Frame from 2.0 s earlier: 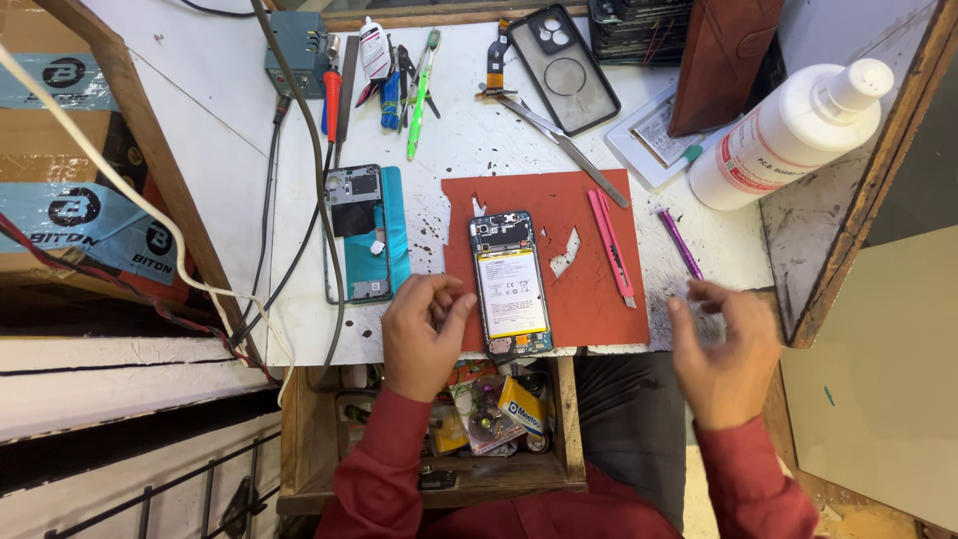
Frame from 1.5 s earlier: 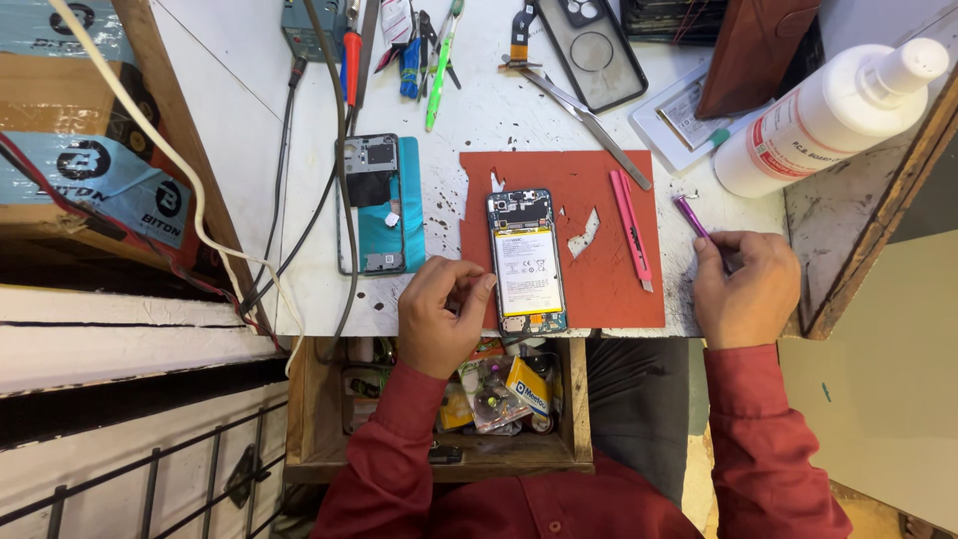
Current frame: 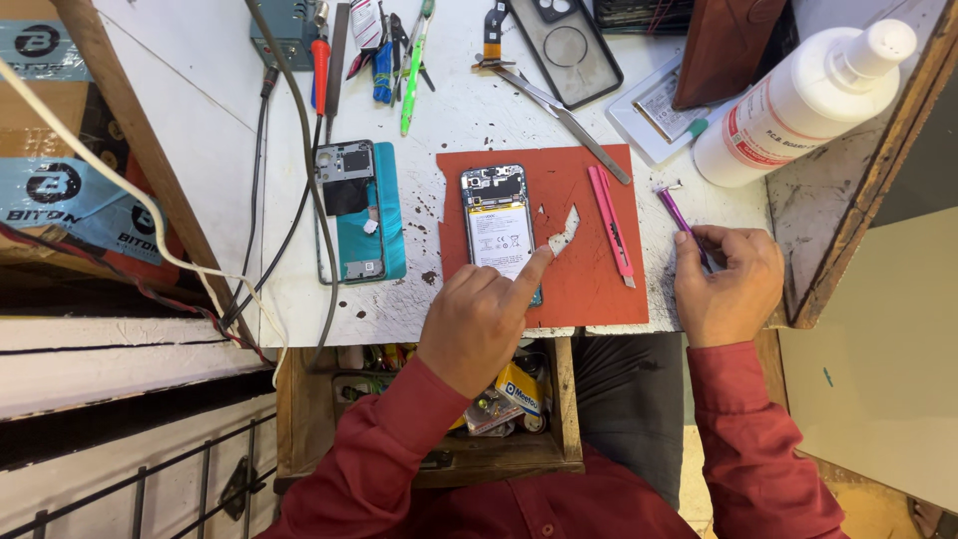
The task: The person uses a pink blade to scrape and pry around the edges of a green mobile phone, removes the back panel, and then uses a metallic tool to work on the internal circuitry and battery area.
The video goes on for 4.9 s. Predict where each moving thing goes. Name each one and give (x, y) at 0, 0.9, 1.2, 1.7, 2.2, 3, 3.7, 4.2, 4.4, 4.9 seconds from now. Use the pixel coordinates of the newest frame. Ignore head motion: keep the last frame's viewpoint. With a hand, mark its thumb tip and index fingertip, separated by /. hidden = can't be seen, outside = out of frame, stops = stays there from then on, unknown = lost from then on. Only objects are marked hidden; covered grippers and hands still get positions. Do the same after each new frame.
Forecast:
metal tweezers: (570, 123) (570, 123) (570, 123) (562, 123) (570, 142) (515, 91) (607, 323) (599, 353) (588, 362) (594, 361)
left hand: (513, 302)/(544, 248) (519, 300)/(568, 252) (513, 302)/(557, 258) (456, 264)/(441, 246) (454, 270)/(441, 252) (449, 266)/(434, 251) (505, 311)/(505, 294) (508, 298)/(506, 290) stops
right hand: (682, 235)/(695, 241) (680, 233)/(697, 230) (626, 188)/(645, 184) (616, 143)/(627, 146) (611, 166)/(625, 170) (525, 113)/(537, 113) (567, 323)/(577, 305) (556, 337)/(574, 323) (550, 342)/(565, 331) (555, 338)/(581, 338)

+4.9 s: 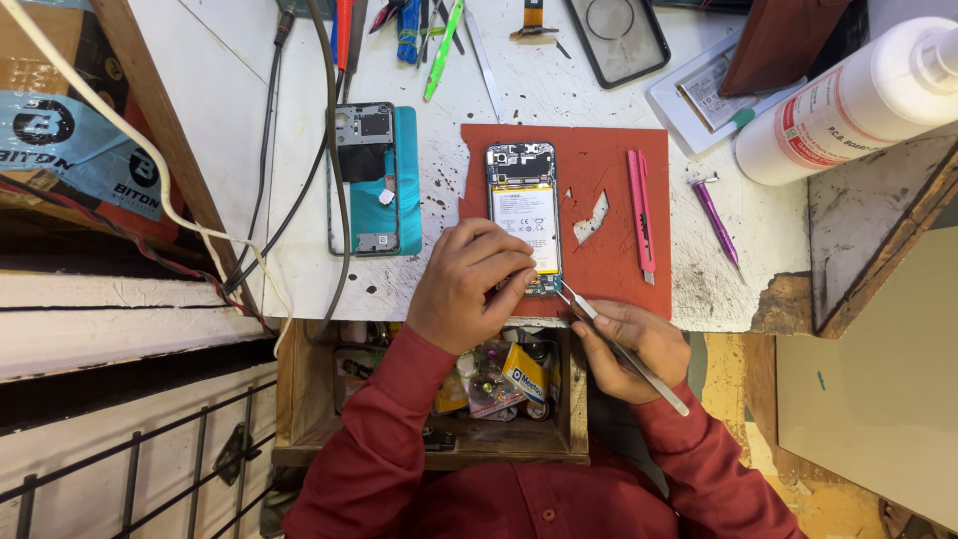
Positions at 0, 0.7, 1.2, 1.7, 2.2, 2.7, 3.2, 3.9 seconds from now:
metal tweezers: (621, 349) (620, 335) (658, 277) (649, 260) (649, 262) (645, 260) (626, 235) (652, 279)
left hand: (530, 275)/(528, 266) (543, 308)/(533, 296) (545, 302)/(545, 275) stops
right hand: (577, 320)/(607, 323) (569, 315)/(591, 308) (624, 282)/(639, 267) (614, 270)/(616, 262) (612, 271)/(614, 262) (607, 264)/(606, 264) (599, 236)/(596, 247) (620, 279)/(628, 269)

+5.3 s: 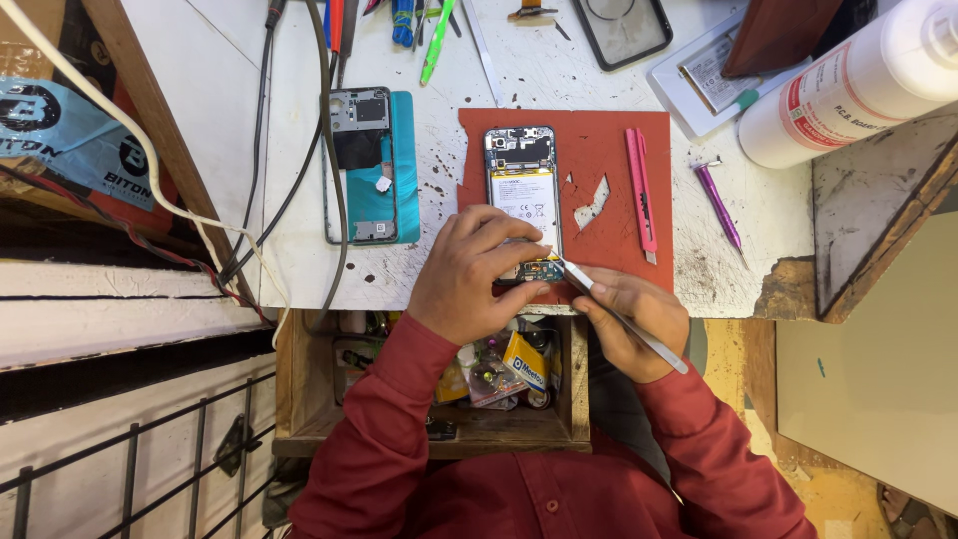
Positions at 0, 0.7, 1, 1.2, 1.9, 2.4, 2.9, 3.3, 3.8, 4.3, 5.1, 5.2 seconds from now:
metal tweezers: (623, 317) (640, 292) (610, 313) (636, 285) (658, 268) (651, 278) (648, 241) (643, 243) (642, 261) (645, 242) (645, 226) (639, 214)
left hand: (543, 288)/(542, 255) (537, 269)/(538, 257) (533, 265)/(541, 254) (532, 264)/(539, 253) (532, 264)/(542, 256) (534, 264)/(544, 255) (529, 264)/(546, 253) (515, 295)/(510, 281) (521, 290)/(518, 270) (517, 288)/(543, 269) (519, 289)/(539, 262) (519, 289)/(539, 262)
right hand: (579, 302)/(600, 295) (601, 286)/(615, 274) (578, 296)/(588, 285) (589, 285)/(599, 272) (619, 267)/(626, 257) (607, 275)/(619, 267) (622, 242)/(623, 238) (619, 244)/(613, 240) (605, 268)/(608, 258) (606, 252)/(610, 241) (609, 235)/(612, 233) (607, 223)/(609, 225)

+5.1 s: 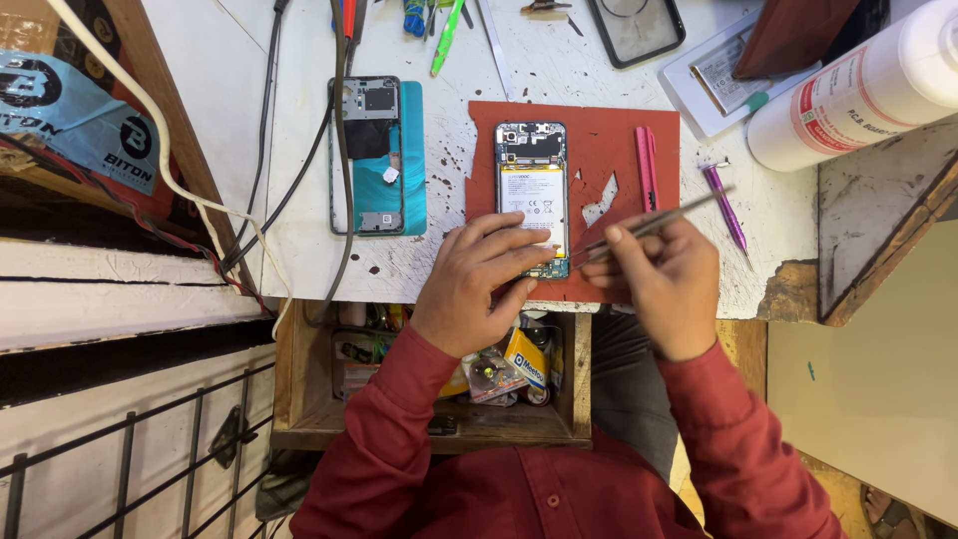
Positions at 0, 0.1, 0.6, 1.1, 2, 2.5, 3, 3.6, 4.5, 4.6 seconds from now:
metal tweezers: (656, 222) (649, 209) (629, 208) (632, 210) (644, 206) (598, 251) (595, 247) (616, 218) (617, 306) (609, 308)
pink utility knife: (648, 189) (648, 189) (662, 168) (655, 187) stops
left hand: (528, 283)/(549, 256) (527, 283)/(549, 256) (521, 284)/(543, 281) (528, 283)/(558, 272) (528, 282)/(551, 259) (544, 258)/(543, 249) (515, 253)/(542, 236) (475, 244)/(494, 220) (515, 289)/(507, 244) (516, 289)/(507, 246)
right hand: (620, 230)/(622, 228) (618, 218)/(618, 220) (607, 209)/(604, 223) (609, 211)/(597, 226) (618, 216)/(605, 230) (572, 283)/(577, 250) (568, 281)/(575, 263) (628, 244)/(624, 214) (590, 295)/(593, 280) (581, 304)/(588, 287)

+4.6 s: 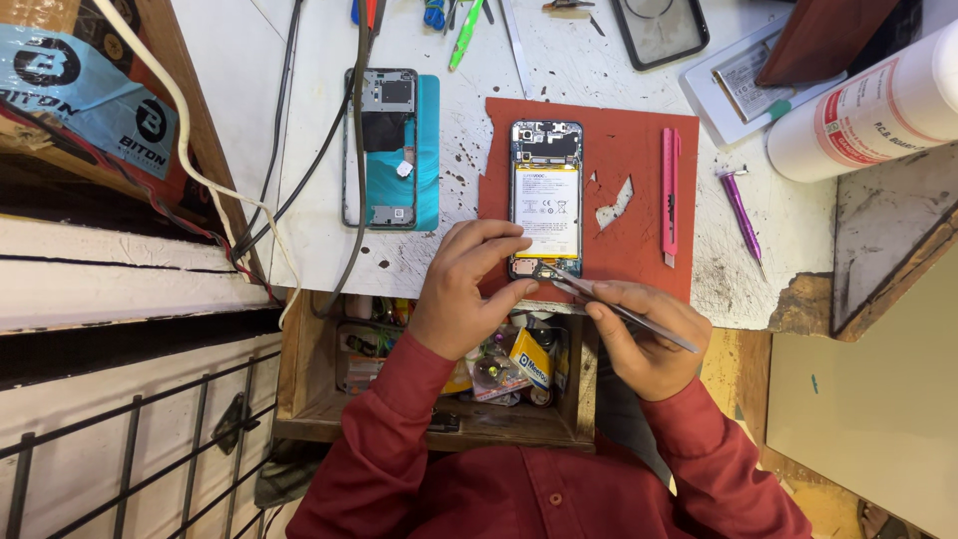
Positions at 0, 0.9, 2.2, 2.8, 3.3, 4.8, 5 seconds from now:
metal tweezers: (623, 311) (581, 336) (686, 353) (680, 274) (621, 254) (622, 273) (623, 275)
small black speaker module: (524, 266) (525, 269) hidden (398, 182) stops
left hand: (529, 286)/(524, 243) (530, 283)/(533, 255) (415, 191)/(413, 182) (531, 278)/(525, 266) (536, 275)/(529, 270) (539, 283)/(533, 280) (540, 284)/(534, 281)
right hand: (595, 306)/(603, 289) (569, 328)/(570, 318) (656, 343)/(678, 320) (681, 278)/(659, 293) (574, 278)/(582, 259) (587, 296)/(588, 287) (588, 298)/(588, 289)

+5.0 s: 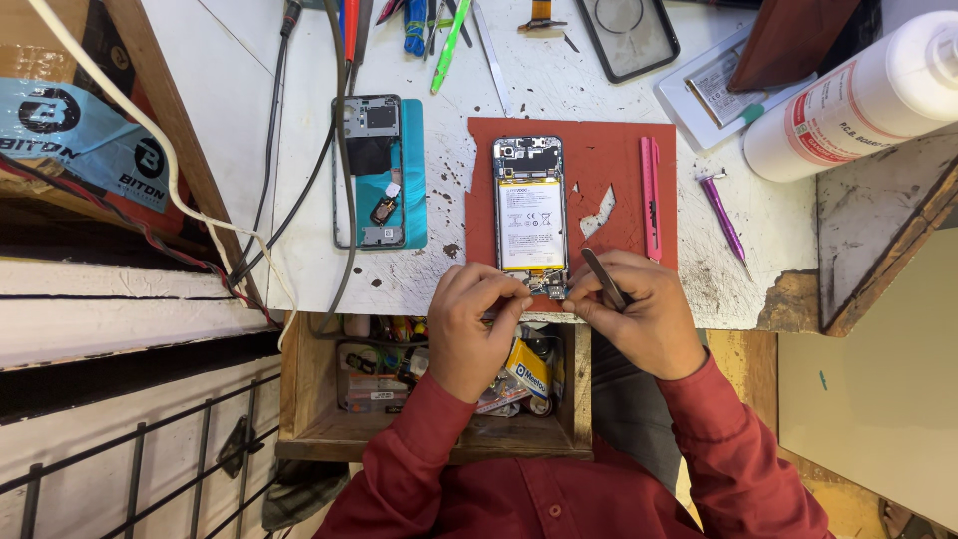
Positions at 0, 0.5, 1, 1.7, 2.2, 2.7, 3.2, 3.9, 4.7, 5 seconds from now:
metal tweezers: (605, 283) (603, 291) (602, 287) (632, 256) (653, 238) (664, 230) (671, 228) stops
small green circuit board: (548, 290) (547, 293) (545, 288) (561, 276) (601, 247) (605, 228) (610, 223) (611, 221) hidden hidden
left hand: (526, 298)/(520, 295) (526, 300)/(522, 282) (528, 297)/(523, 277) (531, 298)/(527, 271) (587, 252)/(588, 236) (597, 238)/(587, 227) (601, 226)/(592, 232) (586, 236)/(578, 240) (537, 246)/(542, 228) (363, 213)/(360, 192)
right hand: (574, 308)/(572, 299) (575, 312)/(573, 306) (567, 304)/(570, 284) (591, 275)/(589, 265) (611, 260)/(603, 238) (623, 245)/(611, 236) (630, 240)/(616, 231) (623, 237)/(618, 226) (628, 251)/(607, 246) (651, 239)/(620, 243)

